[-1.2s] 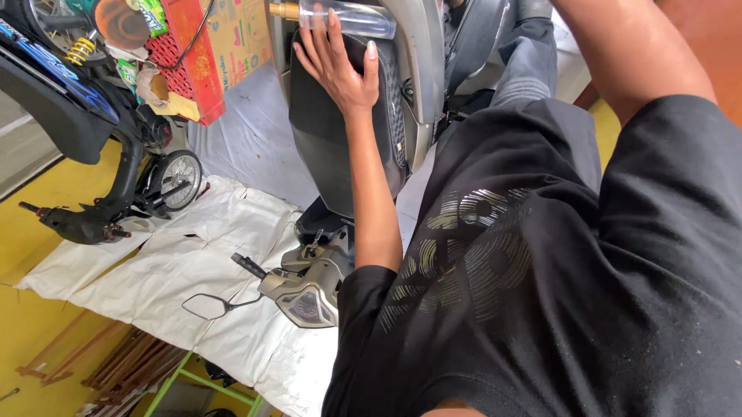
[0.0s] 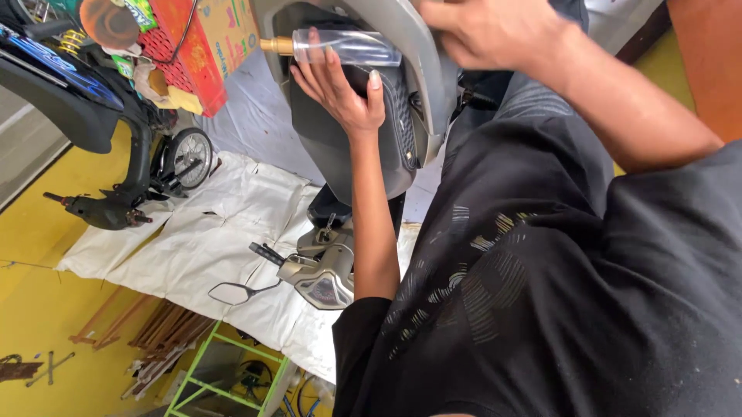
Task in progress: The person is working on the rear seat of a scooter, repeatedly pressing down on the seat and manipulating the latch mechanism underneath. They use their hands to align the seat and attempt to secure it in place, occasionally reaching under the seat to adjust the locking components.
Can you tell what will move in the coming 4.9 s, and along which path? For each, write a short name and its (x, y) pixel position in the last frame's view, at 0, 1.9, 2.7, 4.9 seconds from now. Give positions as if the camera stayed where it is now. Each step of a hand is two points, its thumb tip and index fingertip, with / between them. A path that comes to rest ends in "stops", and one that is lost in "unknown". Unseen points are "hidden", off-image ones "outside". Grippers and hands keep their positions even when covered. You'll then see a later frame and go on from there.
left hand: (375, 74)/(326, 49) (364, 118)/(345, 92) (410, 135)/(379, 96) unknown
right hand: (447, 32)/(435, 17) (469, 7)/outside (399, 165)/(397, 148) outside

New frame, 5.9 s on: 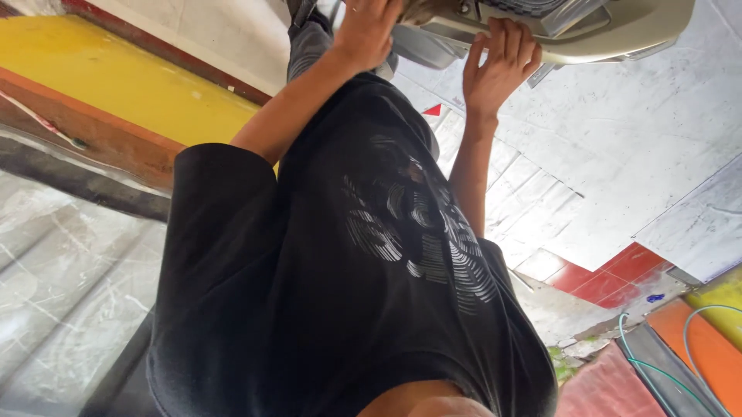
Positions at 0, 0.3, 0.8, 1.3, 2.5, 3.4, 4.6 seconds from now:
brown cleaning cloth: (415, 12) (402, 1) (388, 17) (370, 10) (374, 16) (364, 19) (352, 11)
left hand: (390, 34)/outside (378, 38)/outside (394, 58)/(403, 7) (343, 38)/outside (356, 47)/outside (339, 47)/outside (387, 59)/(391, 14)
right hand: (481, 31)/(490, 18) (476, 39)/(488, 23) (450, 56)/(470, 24) (462, 64)/(468, 33) (451, 65)/(459, 33) (445, 58)/(452, 30) (435, 68)/(436, 39)

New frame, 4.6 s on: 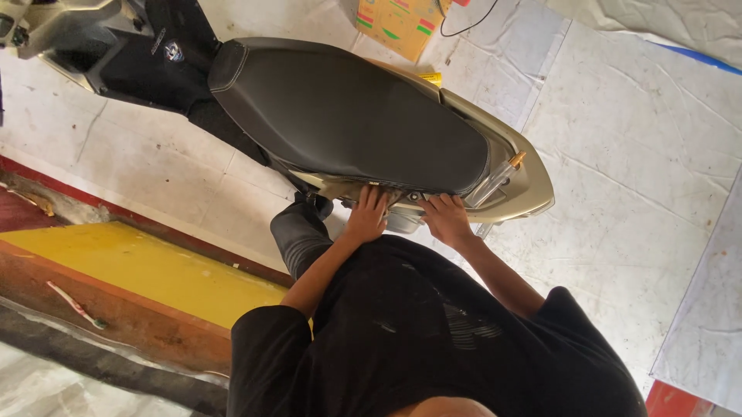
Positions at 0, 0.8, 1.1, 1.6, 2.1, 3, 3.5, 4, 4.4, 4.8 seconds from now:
brown cleaning cloth: (354, 191) (363, 192) (360, 190) (361, 187) (374, 191) (369, 189) (316, 156) (353, 169) (381, 169) (369, 171)
left hand: (383, 217)/(382, 189) (384, 215)/(389, 189) (370, 207)/(366, 177) (359, 200)/(358, 171) (376, 204)/(380, 176) (351, 196)/(364, 169) (348, 179)/(347, 150) (354, 183)/(361, 148) (398, 188)/(395, 156) (383, 179)/(374, 150)
right hand: (422, 219)/(419, 201) (425, 219)/(422, 201) (425, 218)/(421, 200) (432, 219)/(430, 200) (417, 211)/(419, 192) (426, 209)/(418, 185) (417, 195)/(417, 174) (417, 193)/(417, 168) (416, 191)/(415, 167) (427, 195)/(426, 170)

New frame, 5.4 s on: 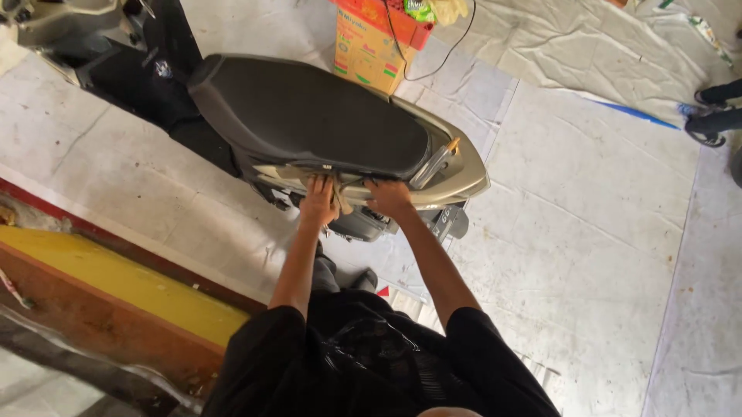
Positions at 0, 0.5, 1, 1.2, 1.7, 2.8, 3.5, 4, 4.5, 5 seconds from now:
brown cleaning cloth: (330, 191) (338, 180) (296, 188) (315, 186) (322, 197) (323, 173) (330, 173) (324, 170) (317, 177) (316, 172)
left hand: (335, 200)/(331, 171) (358, 196)/(352, 173) (315, 186)/(305, 172) (345, 188)/(335, 173) (329, 187)/(320, 172) (338, 179)/(336, 161) (342, 174)/(340, 158) (343, 177)/(338, 163) (332, 172)/(330, 159) (322, 160)/(322, 151)
right hand: (368, 203)/(368, 183) (400, 179)/(406, 162) (386, 179)/(397, 161) (378, 191)/(391, 156) (386, 200)/(418, 164) (387, 182)/(419, 143) (387, 184)/(421, 146) stops

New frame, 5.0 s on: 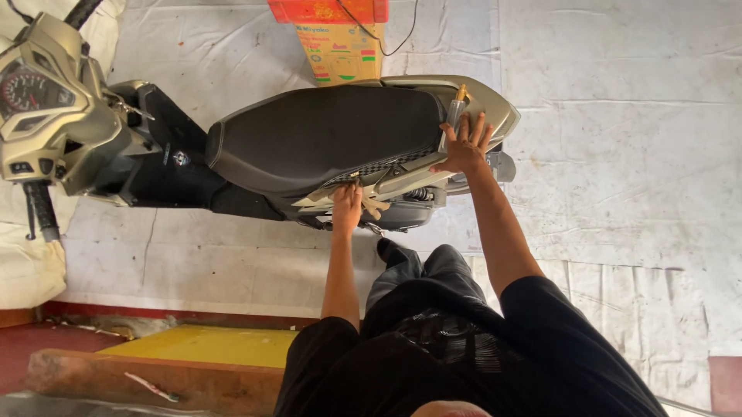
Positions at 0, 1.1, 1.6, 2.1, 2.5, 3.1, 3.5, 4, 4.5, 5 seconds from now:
brown cleaning cloth: (361, 200) (361, 208) (358, 204) (364, 202) (355, 200) (346, 209) (365, 191) (350, 205) (371, 209) (350, 234)
left hand: (360, 187)/(355, 180) (356, 190)/(351, 183) (354, 186)/(346, 180) (371, 192)/(371, 182) (367, 195)/(361, 188) (346, 193)/(334, 183) (377, 185)/(363, 174) (371, 197)/(360, 189) (375, 193)/(354, 184) (367, 241)/(353, 214)
right hand: (430, 174)/(443, 121) (428, 175)/(439, 124) (424, 177)/(436, 126) (423, 177)/(434, 125) (422, 179)/(433, 129) (417, 180)/(430, 130) (415, 169)/(426, 119) (413, 179)/(421, 134) (428, 183)/(435, 134) (435, 207)/(445, 154)

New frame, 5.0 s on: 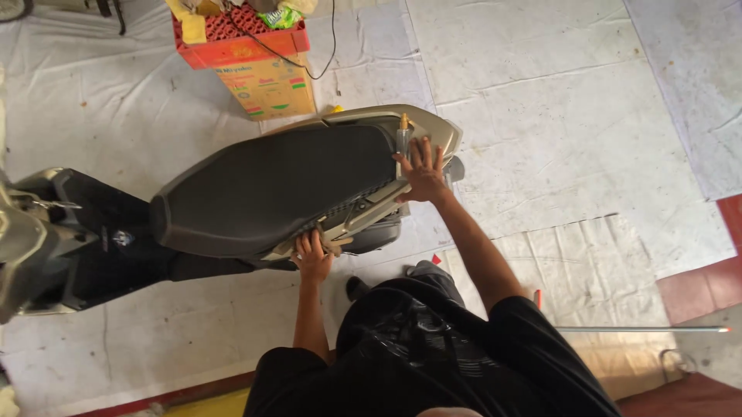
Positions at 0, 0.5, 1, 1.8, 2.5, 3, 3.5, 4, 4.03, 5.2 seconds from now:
brown cleaning cloth: (318, 246) (317, 248) (307, 268) (310, 265) (296, 271) (280, 274) (281, 268) (296, 259) (299, 260) (270, 267)
left hand: (336, 248)/(316, 225) (333, 254)/(319, 231) (302, 274)/(293, 250) (326, 265)/(302, 244) (323, 271)/(301, 246) (284, 279)/(261, 257) (300, 272)/(291, 247) (311, 272)/(309, 242) (313, 271)/(310, 242) (297, 274)/(275, 244)
right hand: (395, 202)/(395, 149) (391, 218)/(389, 165) (389, 224)/(388, 170) (381, 229)/(377, 182) (381, 229)/(376, 182) (374, 228)/(369, 181) (373, 228)/(369, 181) (374, 226)/(369, 181) (374, 226)/(369, 181) (375, 222)/(371, 175)

